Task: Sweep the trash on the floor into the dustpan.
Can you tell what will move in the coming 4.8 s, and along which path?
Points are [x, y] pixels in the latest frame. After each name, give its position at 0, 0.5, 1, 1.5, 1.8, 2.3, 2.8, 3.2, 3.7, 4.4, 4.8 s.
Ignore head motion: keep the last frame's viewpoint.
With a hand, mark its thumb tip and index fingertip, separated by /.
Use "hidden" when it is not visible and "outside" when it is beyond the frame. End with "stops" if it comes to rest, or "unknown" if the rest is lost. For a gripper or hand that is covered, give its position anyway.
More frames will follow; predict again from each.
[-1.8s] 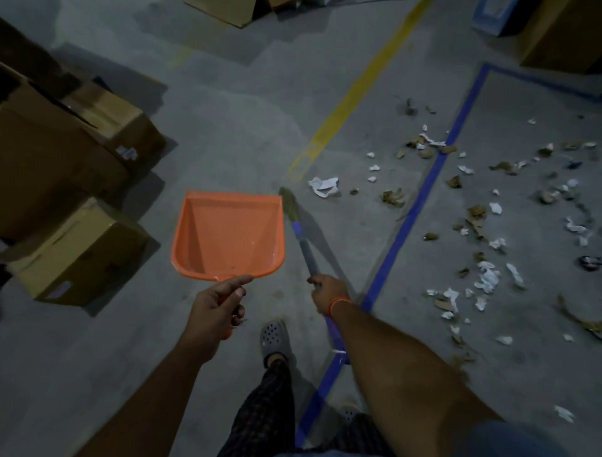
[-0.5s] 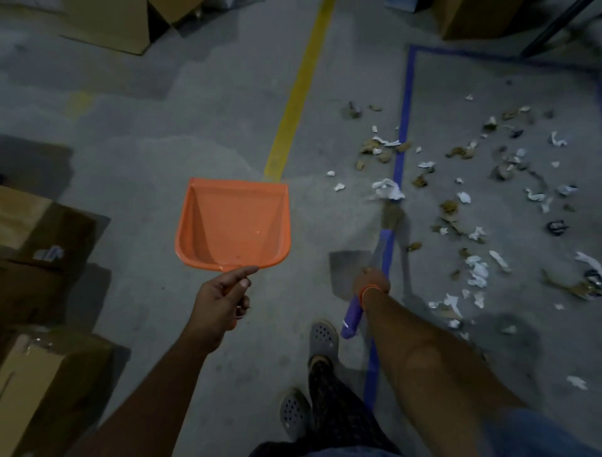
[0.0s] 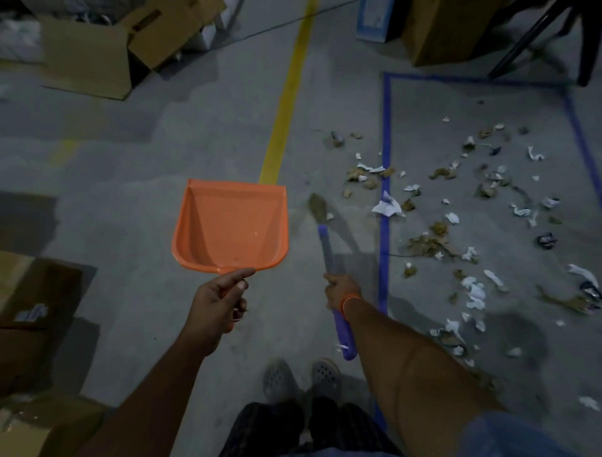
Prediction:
orange plastic dustpan: [231, 229] [210, 147] [212, 110] [244, 62] [252, 37] [235, 2] outside outside outside outside outside
broom with purple handle: [329, 261] [358, 214] [303, 191] [352, 148] [315, 127] [335, 112] [272, 85] [338, 93] [363, 79] [415, 48] [419, 33]
white and brown paper scraps: [461, 231] [434, 186] [415, 177] [417, 133] [416, 120] [378, 74] [339, 26] [408, 106] [469, 181] stops
left hand: [242, 283]/[251, 269] [215, 195]/[224, 184] [209, 155]/[219, 145] [238, 101]/[248, 95] [244, 75]/[253, 68] [226, 37]/[234, 30] [217, 27]/[226, 24] [247, 14]/[255, 11] outside outside outside
right hand: [328, 290]/[323, 279] [333, 233]/[340, 234] [291, 212]/[296, 207] [329, 163]/[335, 162] [301, 146]/[305, 144] [311, 122]/[320, 126] [260, 98]/[264, 97] [314, 96]/[320, 102] [345, 88]/[349, 92] [393, 54]/[399, 59] [400, 34]/[403, 41]

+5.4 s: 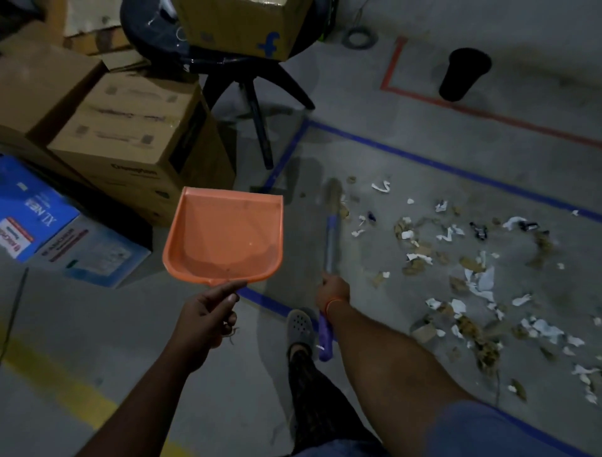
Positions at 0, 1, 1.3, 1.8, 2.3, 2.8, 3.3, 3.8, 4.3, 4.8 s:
orange plastic dustpan: [225, 238] [262, 173] [268, 201] [318, 248] [408, 300] [504, 348] [524, 450] outside outside outside
broom with purple handle: [331, 252] [355, 248] [362, 289] [387, 339] [466, 388] [574, 441] outside outside outside outside
white and brown paper scraps: [475, 281] [479, 286] [479, 286] [479, 286] [479, 286] outside outside outside outside outside
left hand: [234, 297]/[245, 281] [255, 223]/[268, 212] [259, 255]/[271, 245] [304, 305]/[318, 293] [398, 367]/[409, 349] [487, 425]/[500, 404] outside outside outside outside
right hand: [323, 282]/[323, 275] [348, 283]/[344, 272] [353, 319]/[354, 309] [389, 387]/[386, 372] [486, 453]/[470, 432] outside outside outside outside outside

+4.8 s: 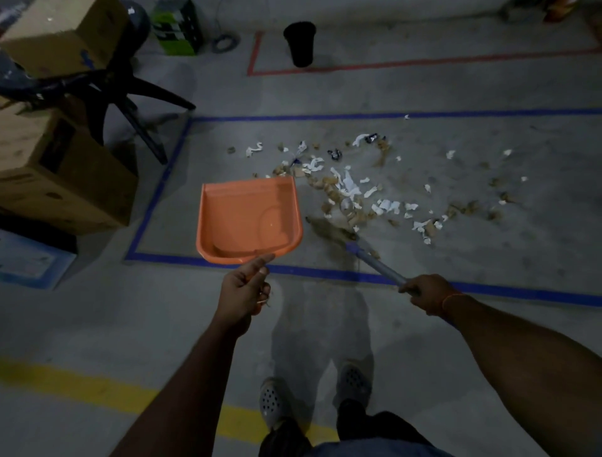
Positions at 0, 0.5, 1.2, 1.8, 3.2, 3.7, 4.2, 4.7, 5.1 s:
orange plastic dustpan: [249, 222] [270, 218] [248, 214] [153, 210] [200, 106] [186, 102] [233, 104] [314, 82] [368, 65]
broom with purple handle: [378, 267] [402, 283] [378, 263] [273, 285] [270, 190] [256, 194] [296, 209] [387, 212] [397, 178]
white and brown paper scraps: [349, 191] [361, 189] [346, 187] [342, 185] [342, 185] [342, 185] [342, 185] [342, 185] [352, 167]
left hand: [265, 268]/[272, 257] [283, 264]/[290, 253] [255, 260]/[265, 250] [149, 257]/[162, 247] [189, 143]/[198, 138] [180, 136]/[188, 133] [224, 137]/[232, 133] [303, 116]/[311, 113] [352, 101]/[359, 98]
right hand: [416, 298]/[403, 291] [449, 303]/[433, 300] [373, 302]/[371, 292] [253, 297]/[258, 289] [253, 217]/[256, 210] [237, 216]/[243, 210] [273, 227]/[280, 224] [368, 226]/[371, 221] [387, 212]/[387, 206]

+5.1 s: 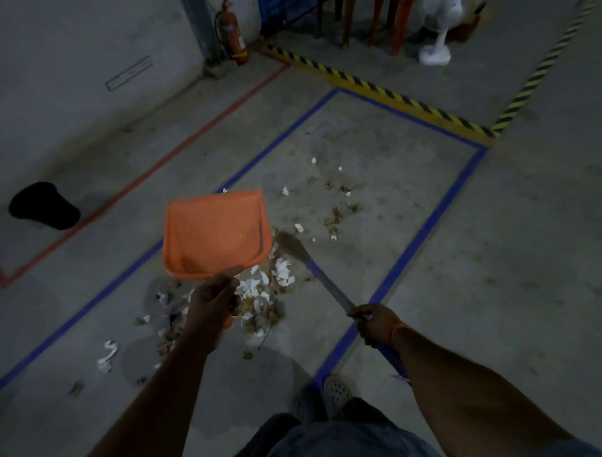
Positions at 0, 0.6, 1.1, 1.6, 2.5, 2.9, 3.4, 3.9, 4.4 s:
orange plastic dustpan: [217, 236] [214, 211] [255, 174] [291, 152] [315, 169] [313, 207] [292, 223] [299, 157] [307, 123]
broom with purple handle: [331, 287] [317, 298] [384, 218] [394, 214] [426, 213] [423, 268] [393, 255] [386, 224] [414, 163]
white and brown paper scraps: [256, 292] [248, 282] [281, 252] [297, 245] [220, 303] [220, 303] [220, 303] [248, 266] [300, 190]
left hand: [237, 281]/[242, 272] [231, 250]/[240, 239] [275, 211]/[279, 201] [316, 187]/[317, 176] [341, 201]/[340, 191] [341, 245]/[342, 233] [323, 259]/[322, 247] [326, 189]/[327, 179] [330, 153]/[330, 147]
right hand: [362, 326]/[353, 320] [352, 333]/[345, 328] [404, 250]/[396, 244] [419, 234]/[411, 232] [460, 235]/[447, 231] [448, 295]/[441, 291] [428, 283]/[414, 277] [423, 239]/[415, 239] [430, 185]/[423, 184]

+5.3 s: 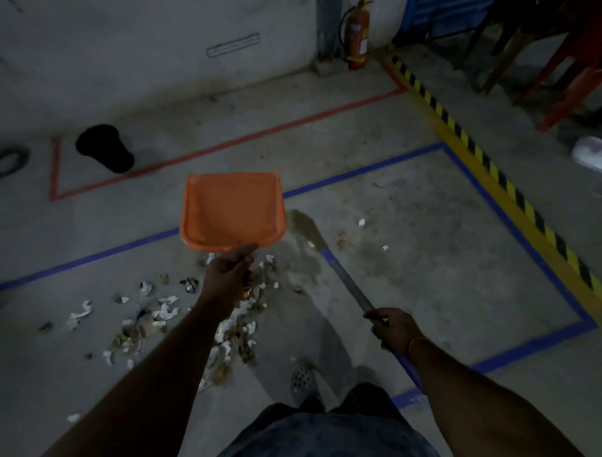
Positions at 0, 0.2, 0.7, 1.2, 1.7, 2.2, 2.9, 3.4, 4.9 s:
orange plastic dustpan: [232, 214] [238, 215] [255, 215] [278, 211] [309, 213] [311, 213] [260, 236] [281, 227] [163, 271]
broom with purple handle: [349, 284] [388, 270] [391, 269] [404, 259] [457, 277] [418, 293] [431, 235] [395, 246] [301, 264]
white and brown paper scraps: [169, 318] [194, 317] [194, 317] [194, 317] [194, 317] [194, 317] [194, 317] [194, 317] [233, 306]
left hand: [249, 257]/[256, 246] [256, 255]/[263, 244] [279, 256]/[283, 245] [302, 252]/[304, 241] [326, 254]/[330, 242] [328, 255]/[333, 244] [290, 278]/[292, 265] [308, 264]/[311, 255] [202, 304]/[204, 292]
right hand: [378, 330]/[368, 319] [404, 311]/[396, 300] [416, 300]/[407, 295] [436, 294]/[424, 286] [472, 315]/[464, 306] [456, 331]/[447, 324] [447, 262]/[440, 256] [427, 267]/[418, 264] [333, 275]/[324, 279]

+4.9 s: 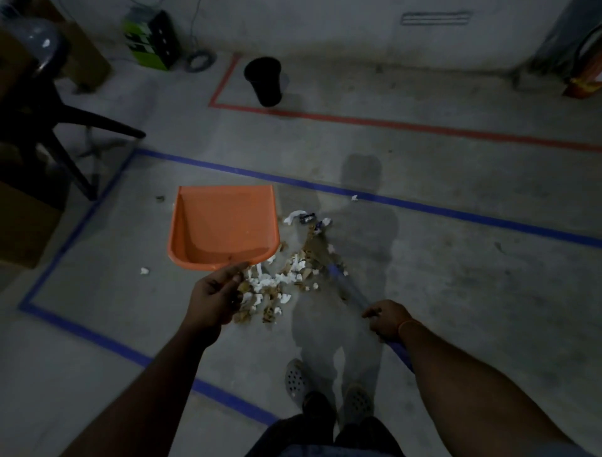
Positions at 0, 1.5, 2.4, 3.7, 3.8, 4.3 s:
orange plastic dustpan: [225, 229] [129, 344] [114, 365] [241, 227] [244, 211] [251, 170]
broom with purple handle: [352, 290] [343, 391] [331, 396] [354, 293] [361, 274] [412, 209]
white and brown paper scraps: [275, 280] [219, 337] [219, 337] [278, 276] [280, 264] [295, 224]
left hand: [238, 277]/[247, 267] [150, 396]/[160, 381] [133, 422]/[145, 404] [261, 270]/[269, 258] [265, 250]/[273, 239] [279, 208]/[283, 196]
right hand: [375, 324]/[365, 319] [361, 456]/[352, 438] [343, 453]/[336, 434] [398, 333]/[382, 326] [407, 312]/[391, 304] [433, 233]/[425, 232]

